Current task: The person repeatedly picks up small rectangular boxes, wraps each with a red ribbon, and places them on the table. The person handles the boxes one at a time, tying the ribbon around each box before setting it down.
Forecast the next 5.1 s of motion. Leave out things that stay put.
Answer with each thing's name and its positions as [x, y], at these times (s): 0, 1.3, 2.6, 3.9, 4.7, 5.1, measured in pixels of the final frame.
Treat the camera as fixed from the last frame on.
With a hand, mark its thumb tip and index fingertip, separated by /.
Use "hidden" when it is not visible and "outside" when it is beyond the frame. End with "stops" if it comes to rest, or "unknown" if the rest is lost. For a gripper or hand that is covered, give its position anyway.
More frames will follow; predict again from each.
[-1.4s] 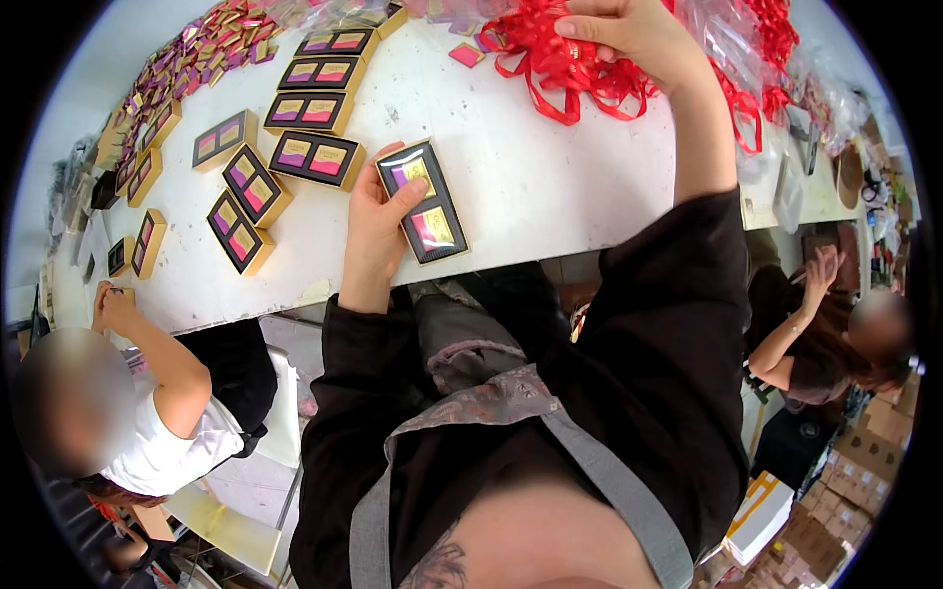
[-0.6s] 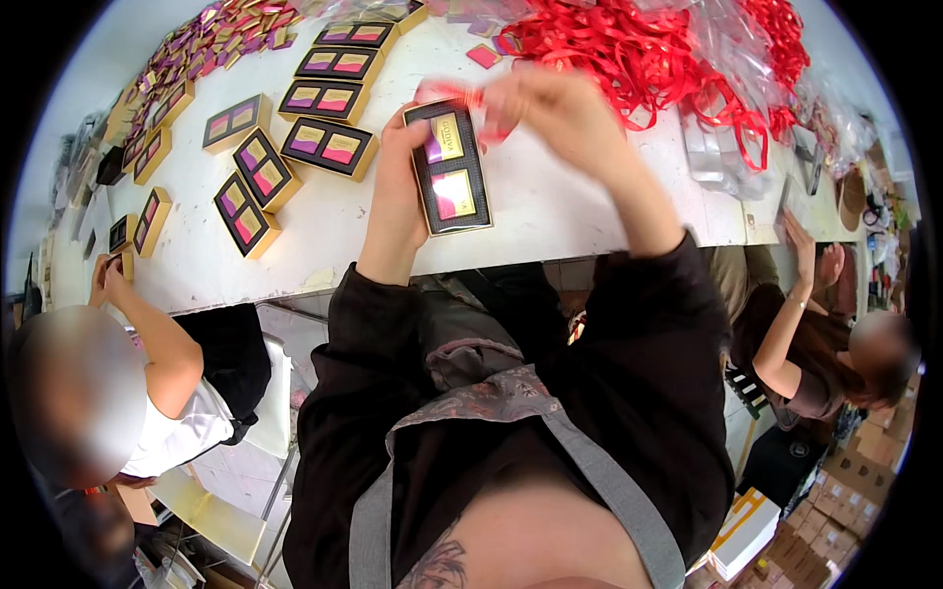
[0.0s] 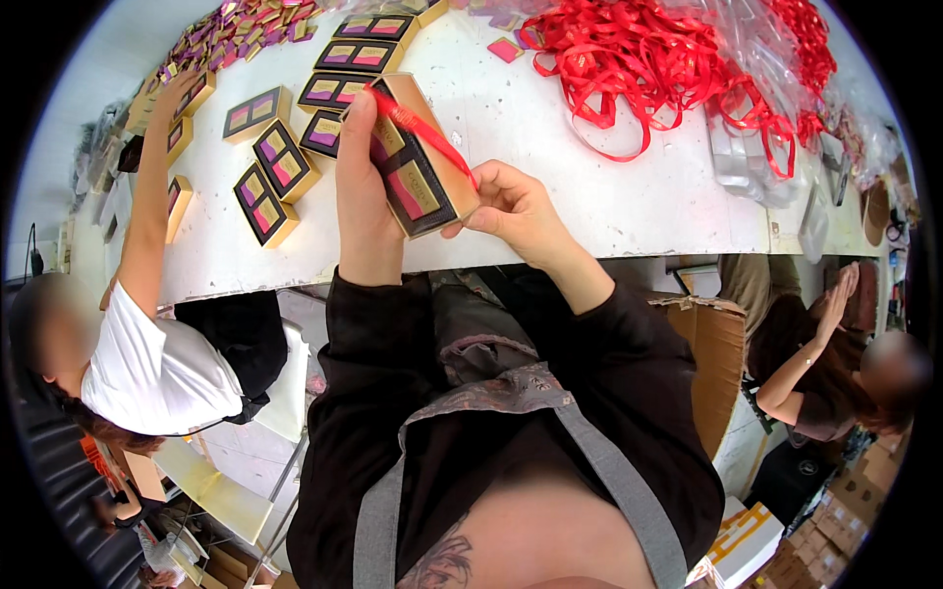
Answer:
gold chocolate box: [417, 158] [421, 145] [417, 168] [667, 358] hidden hidden
gold chocolate box: [324, 134] [324, 134] [324, 134] [324, 134] [324, 134] [344, 147]
red ribbon loop: [421, 131] [431, 98] [438, 184] [692, 366] hidden hidden
clear plastic sleeve: hidden hidden hidden hidden [543, 138] [278, 238]
left hand: [370, 101]/[403, 96] [400, 97]/[417, 64] [382, 132]/[390, 110] [513, 181]/[491, 145] [493, 184]/[466, 126] [198, 283]/[224, 209]
right hand: [467, 214]/[456, 194] [485, 209]/[469, 201] [488, 189]/[468, 182] [680, 332]/[666, 292] [564, 166]/[550, 134] [380, 177]/[383, 129]

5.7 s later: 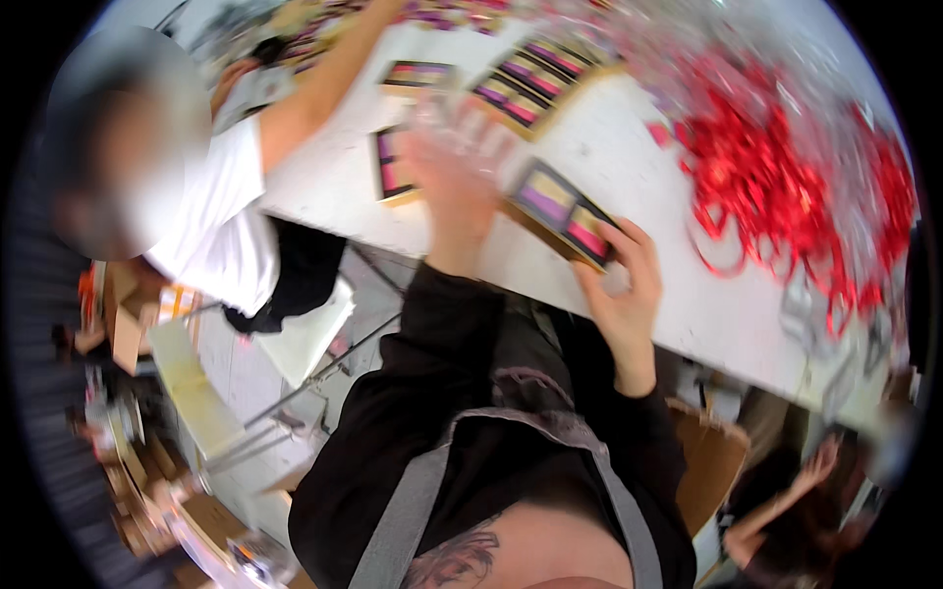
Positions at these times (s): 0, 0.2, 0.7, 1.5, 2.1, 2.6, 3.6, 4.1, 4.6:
gold chocolate box: [563, 215] [563, 209] [618, 239] [580, 289] [576, 257] [651, 226] [575, 214] [569, 194] [574, 186]
red ribbon loop: hidden hidden hidden hidden hidden [690, 217] [588, 233] [586, 195] [583, 154]
clear plastic sleeve: [457, 135] [521, 132] [621, 232] [586, 282] [566, 258] [640, 225] [569, 213] [564, 194] [564, 184]
left hand: [397, 131]/[438, 95] [469, 127]/[508, 98] [621, 262]/[604, 205] [605, 262]/[598, 217] [571, 217]/[570, 183] [656, 229]/[644, 168] [551, 122]/[595, 150] [567, 126]/[579, 118] [573, 134]/[576, 121]
right hand: [578, 266]/[605, 225] [589, 283]/[649, 215] [656, 208]/[651, 204] [633, 230]/[625, 216] [606, 321]/[613, 309] [704, 191]/[686, 199] [605, 263]/[603, 254] [591, 270]/[597, 239] [585, 265]/[579, 242]

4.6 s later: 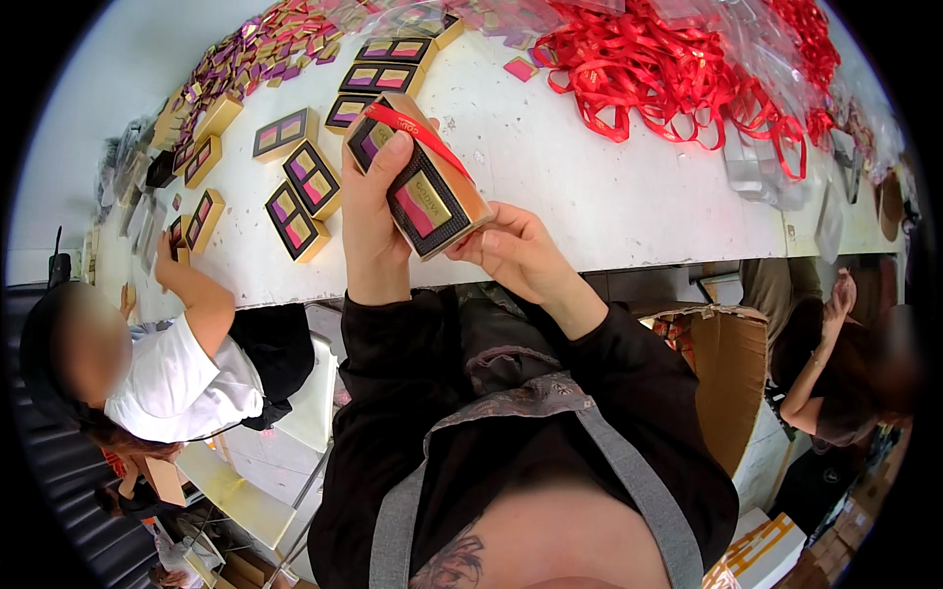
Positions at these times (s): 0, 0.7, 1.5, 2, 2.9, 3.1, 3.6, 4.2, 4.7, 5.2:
gold chocolate box: [418, 177] [435, 153] [430, 188] [489, 202] hidden hidden hidden hidden hidden hidden
gold chocolate box: [351, 112] [351, 112] [351, 112] [351, 112] [351, 112] [351, 112] [446, 150] [574, 206] [505, 177] [482, 219]
red ribbon loop: [421, 138] [443, 149] [458, 200] [487, 172] hidden hidden hidden hidden hidden hidden
clear plastic sleeve: [418, 177] [435, 153] [430, 188] [489, 202] hidden hidden hidden hidden hidden hidden
clear plastic sleeve: hidden hidden hidden hidden [599, 83] [406, 227] [349, 186] [487, 221] [505, 177] [497, 225]
left hand: [394, 129]/[406, 111] [421, 124]/[366, 127] [395, 165]/[407, 151] [488, 183]/[458, 157] [498, 186]/[475, 145] [392, 219]/[355, 178] [394, 224]/[321, 175] [494, 265]/[511, 170] [500, 187]/[480, 133] [492, 177]/[488, 165]
right hand: [481, 240]/[465, 221] [511, 195]/[496, 196] [513, 195]/[499, 175] [551, 242]/[554, 186] [585, 135]/[629, 95] [452, 233]/[436, 175] [484, 175]/[464, 150] [620, 215]/[597, 192] [525, 200]/[534, 159] [511, 178]/[521, 166]

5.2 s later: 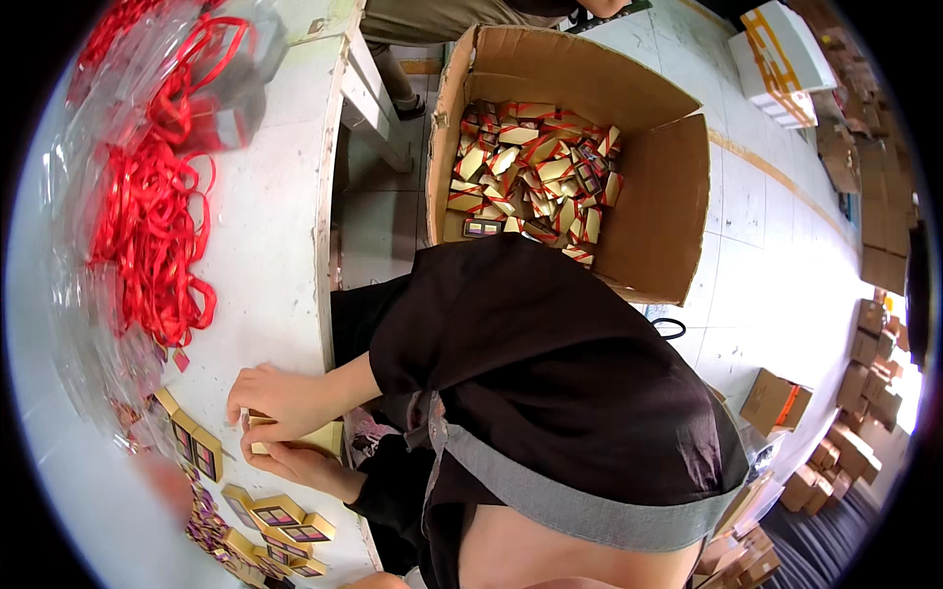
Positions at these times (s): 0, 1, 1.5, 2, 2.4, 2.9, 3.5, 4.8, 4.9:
gold chocolate box: [295, 436] [273, 465] [287, 433] [262, 448] [280, 452] [281, 477] [293, 447] [252, 471] [252, 466]
red ribbon loop: hidden hidden hidden hidden [247, 459] [252, 457] [272, 453] [274, 449] [276, 446]
clear plastic sleeve: [295, 436] [277, 460] [288, 432] [261, 449] [280, 451] [281, 477] [294, 446] [251, 472] [251, 467]
left hand: [258, 439]/[252, 431] [270, 490]/[244, 463] [262, 439]/[252, 428] [233, 460]/[221, 443] [241, 462]/[234, 452] [241, 486]/[234, 464] [251, 475]/[247, 439] [227, 484]/[226, 474] [231, 480]/[233, 477]
right hand: [252, 441]/[244, 424] [302, 456]/[284, 471] [184, 319]/[180, 305] [114, 453]/[123, 434] [273, 453]/[272, 445] [289, 446]/[278, 449] [296, 443]/[280, 459] [277, 445]/[279, 454] [278, 442]/[280, 453]

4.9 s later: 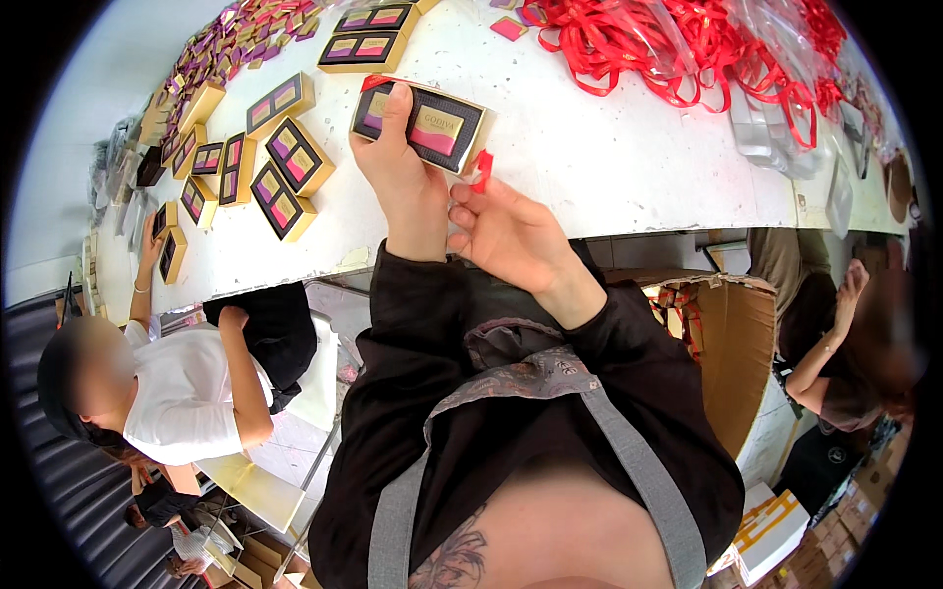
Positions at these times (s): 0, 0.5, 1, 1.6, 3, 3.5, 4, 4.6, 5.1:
gold chocolate box: [420, 124] [413, 151] [418, 169] [396, 178] hidden hidden hidden hidden hidden
gold chocolate box: [281, 202] [281, 202] [281, 202] [281, 202] [281, 202] [469, 129] [506, 152] [507, 197] [502, 206]
red ribbon loop: [480, 169] [449, 160] [445, 180] [412, 181] hidden hidden hidden hidden hidden
clear plastic sleeve: [420, 124] [413, 151] [418, 169] [396, 178] hidden hidden hidden hidden hidden
clear plastic sleeve: hidden hidden hidden hidden [422, 179] [395, 145] [503, 160] [507, 197] [503, 204]
left hand: [400, 91]/[388, 92] [396, 118]/[364, 113] [366, 141]/[389, 117] [363, 151]/[406, 119] [413, 165]/[347, 128] [423, 181]/[375, 122] [525, 156]/[467, 76] [518, 174]/[493, 135] [516, 190]/[483, 138]
right hand: [496, 176]/[468, 173] [509, 164]/[502, 165] [518, 158]/[505, 153] [502, 180]/[493, 195] [444, 183]/[437, 134] [506, 170]/[507, 120] [514, 152]/[534, 92] [520, 131]/[517, 123] [530, 178]/[511, 144]

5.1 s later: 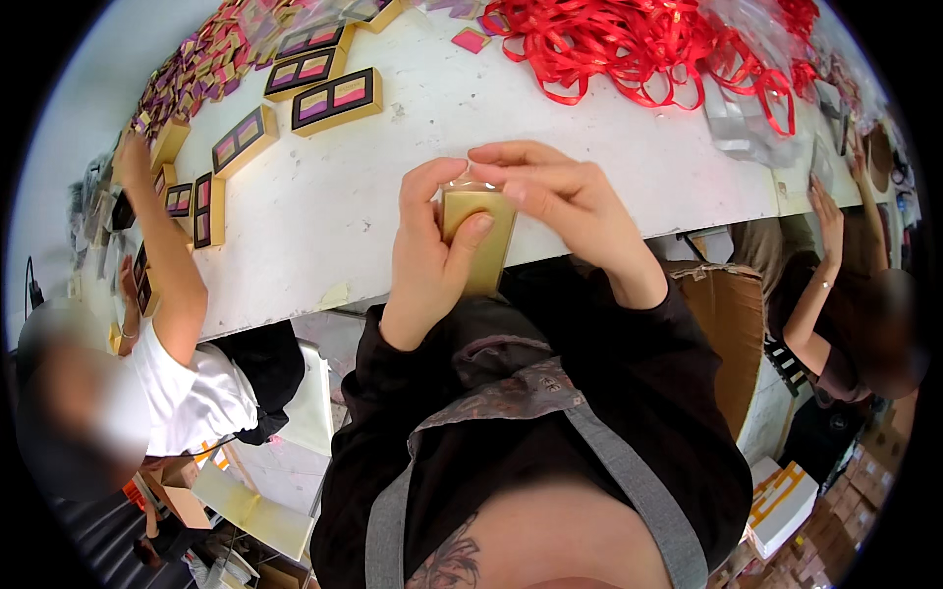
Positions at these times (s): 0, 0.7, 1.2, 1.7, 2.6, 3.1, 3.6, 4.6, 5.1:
gold chocolate box: [476, 236] [447, 204] [491, 176] [456, 190] [394, 203] [383, 188] [374, 196] [388, 151] hidden
red ribbon loop: hidden hidden outside [413, 147] [408, 213] [400, 177] [385, 144] [403, 150] hidden
clear plastic sleeve: [476, 236] [447, 204] [492, 176] [456, 191] [392, 204] [381, 190] [374, 196] [388, 152] hidden
left hand: [488, 219]/[450, 168] [415, 167]/[427, 146] [483, 126]/[470, 90] [390, 148]/[404, 120] [315, 146]/[355, 129] [315, 147]/[333, 115] [373, 169]/[333, 107] [391, 122]/[315, 132] [460, 157]/[429, 118]
right hand: [502, 207]/[479, 173] [597, 20]/[595, 2] [565, 17]/outside [458, 187]/[449, 156] [453, 222]/[440, 213] [460, 226]/[447, 193] [448, 251]/[431, 230] [466, 191]/[468, 188] [678, 231]/[667, 207]

